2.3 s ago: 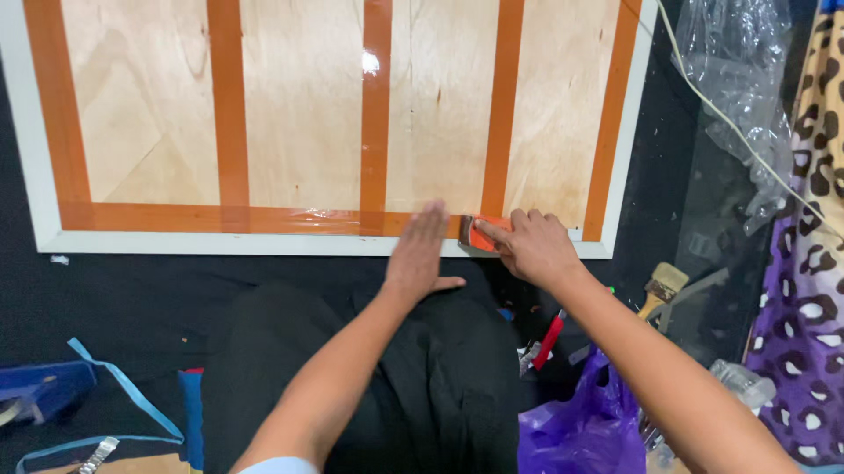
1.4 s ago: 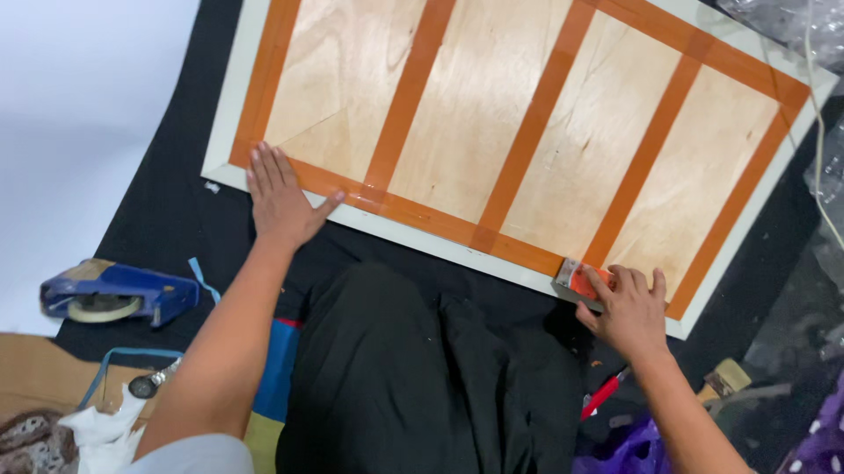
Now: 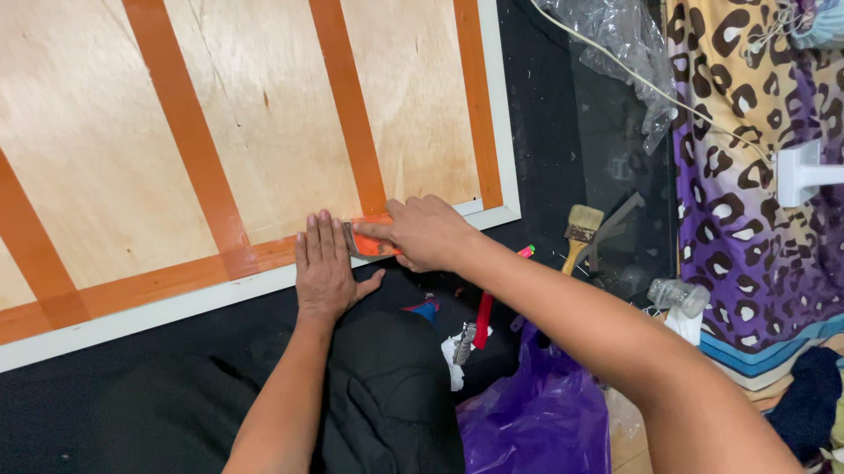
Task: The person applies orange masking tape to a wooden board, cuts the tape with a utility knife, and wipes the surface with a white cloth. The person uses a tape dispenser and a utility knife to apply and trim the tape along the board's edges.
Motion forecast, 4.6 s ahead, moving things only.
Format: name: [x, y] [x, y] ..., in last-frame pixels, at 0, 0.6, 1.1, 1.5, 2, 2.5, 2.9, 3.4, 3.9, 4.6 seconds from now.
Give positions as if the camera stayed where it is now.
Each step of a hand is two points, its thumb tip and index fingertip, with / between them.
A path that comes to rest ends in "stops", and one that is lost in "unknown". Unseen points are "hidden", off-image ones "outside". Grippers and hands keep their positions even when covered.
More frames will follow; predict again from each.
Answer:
orange tape dispenser: [377, 238] [521, 206] [519, 199] [512, 200] [509, 201] [507, 198] [510, 199] [509, 204] [509, 200] [550, 194]
left hand: [381, 272]/[332, 218] [381, 271]/[328, 218] [381, 270]/[327, 218] [381, 269]/[326, 217] [380, 270]/[327, 217] [382, 269]/[328, 217] [415, 265]/[345, 217] [497, 266]/[463, 196] [487, 268]/[462, 196] [484, 271]/[464, 196]
right hand: [393, 252]/[355, 224] [548, 230]/[511, 202] [545, 219]/[511, 191] [536, 219]/[503, 193] [527, 219]/[496, 193] [517, 216]/[494, 192] [519, 220]/[493, 193] [522, 221]/[492, 194] [523, 220]/[499, 190] [571, 214]/[545, 183]

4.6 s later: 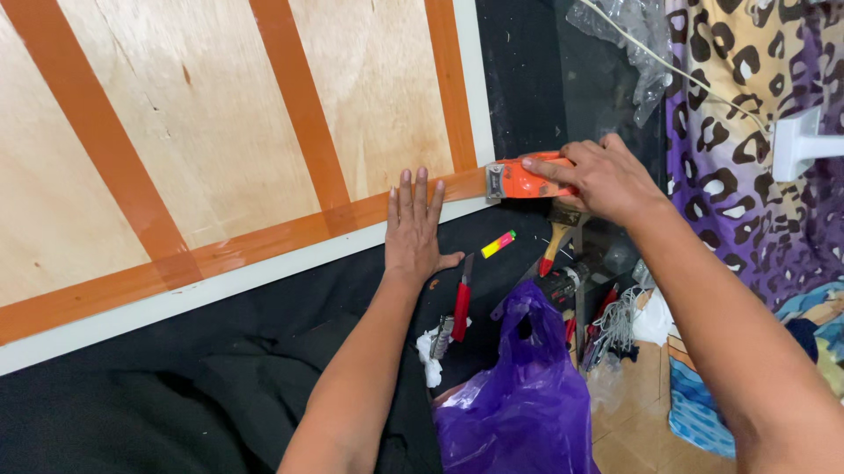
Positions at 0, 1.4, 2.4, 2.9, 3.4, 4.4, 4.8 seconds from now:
orange tape dispenser: [531, 178] [523, 176] [518, 174] [518, 175] [512, 175] [528, 177] [530, 161]
left hand: [461, 261]/[439, 180] [492, 260]/[486, 181] [499, 260]/[481, 179] [499, 260]/[481, 179] [499, 261]/[479, 179] [489, 260]/[472, 169] [488, 254]/[472, 167]
right hand: [554, 200]/[526, 166] [539, 196]/[512, 164] [534, 196]/[503, 166] [536, 196]/[503, 166] [524, 195]/[492, 164] [505, 182]/[486, 162] [516, 171]/[541, 149]

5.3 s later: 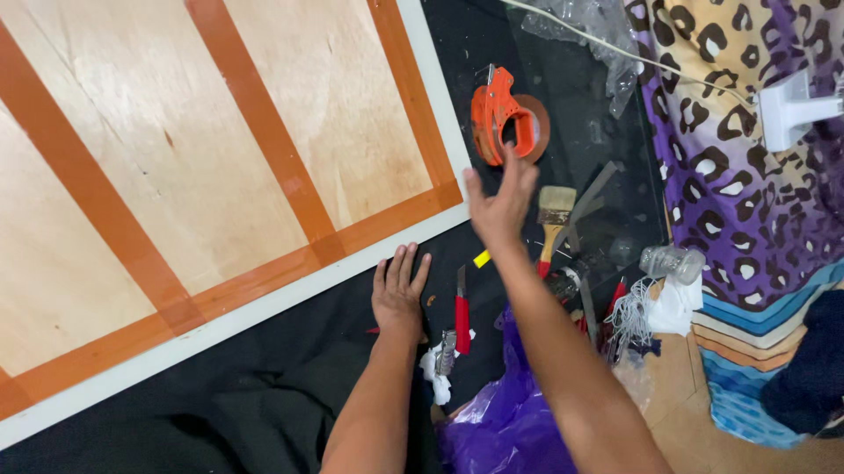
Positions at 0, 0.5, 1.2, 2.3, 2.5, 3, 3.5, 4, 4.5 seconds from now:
white-framed wooden board: [76, 171] [76, 171] [76, 171] [76, 171] [76, 171] [76, 171] [21, 157] outside outside
left hand: [419, 339]/[427, 253] [429, 343]/[428, 253] [432, 344]/[430, 252] [422, 336]/[429, 246] [420, 334]/[429, 243] [417, 354]/[408, 298] [47, 341]/[80, 331] outside/[2, 370] outside
right hand: [466, 177]/[511, 143] [469, 187]/[478, 174] [463, 183]/[474, 178] [450, 185]/[478, 175] [466, 182]/[478, 175] [442, 216]/[471, 191] [392, 222]/[391, 220] [380, 242]/[374, 244] [355, 276]/[351, 274]

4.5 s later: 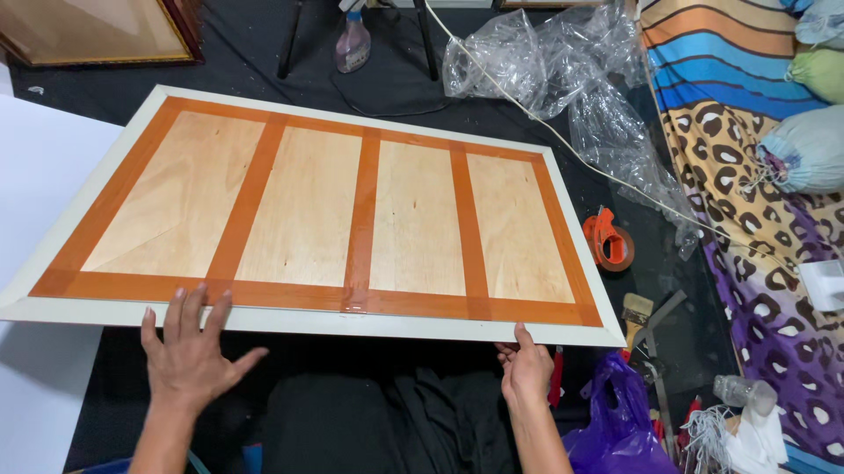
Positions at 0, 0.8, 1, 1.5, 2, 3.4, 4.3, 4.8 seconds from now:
white-framed wooden board: [365, 204] [375, 154] [383, 135] [396, 118] [392, 129] [380, 216] [431, 227] [431, 227]
left hand: [250, 345]/[213, 294] [191, 232]/[219, 191] [193, 192]/[223, 149] [209, 152]/[232, 112] [201, 168]/[237, 137] [290, 339]/[286, 305] [570, 449]/[546, 385] [513, 401]/[463, 360]
right hand: [522, 325]/[514, 327] [602, 220]/[591, 225] [626, 188]/[611, 191] [644, 148]/[625, 159] [624, 174]/[607, 181] [541, 361]/[536, 361] [559, 348]/[568, 336] [571, 340]/[593, 334]

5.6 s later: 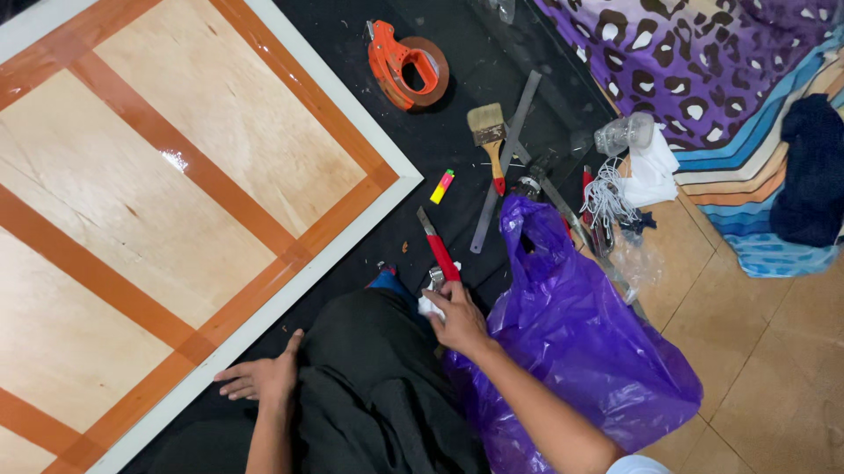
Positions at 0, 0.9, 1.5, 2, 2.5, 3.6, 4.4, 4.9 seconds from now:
small white cloth: [430, 305] [408, 196] [340, 208] [380, 194] [409, 161] [414, 179] [405, 155] [427, 168]
left hand: [297, 331]/[216, 383] [253, 319]/[266, 346] [292, 309]/[272, 361] [292, 310]/[274, 365] [293, 313]/[281, 365] [300, 310]/[287, 364] [299, 310]/[295, 359] [293, 311]/[244, 385]
right hand: [437, 308]/[433, 292] [414, 203]/[416, 190] [358, 203]/[358, 202] [396, 192]/[395, 191] [416, 162]/[412, 159] [421, 166]/[429, 160] [417, 156]/[411, 148] [426, 169]/[426, 164]

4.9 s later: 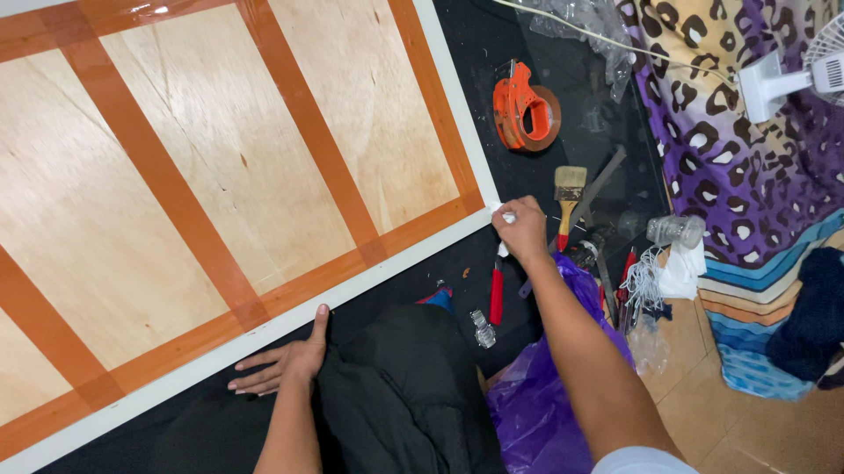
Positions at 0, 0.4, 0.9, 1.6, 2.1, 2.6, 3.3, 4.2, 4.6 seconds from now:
small white cloth: [504, 215] [495, 215] [471, 215] [456, 209] [467, 201] [466, 224] [469, 220] [438, 227] [413, 232]
left hand: [324, 305]/[244, 365] [325, 307]/[268, 360] [322, 307]/[240, 370] [326, 306]/[254, 365] [325, 305]/[250, 364] [325, 306]/[264, 361] [328, 306]/[259, 364] [322, 309]/[240, 373] [322, 305]/[239, 368]
right hand: [497, 214]/[498, 208] [488, 209]/[490, 204] [482, 213]/[482, 201] [467, 206]/[467, 197] [477, 202]/[478, 194] [471, 196]/[474, 203] [463, 217]/[469, 213] [441, 231]/[439, 219] [424, 233]/[421, 223]

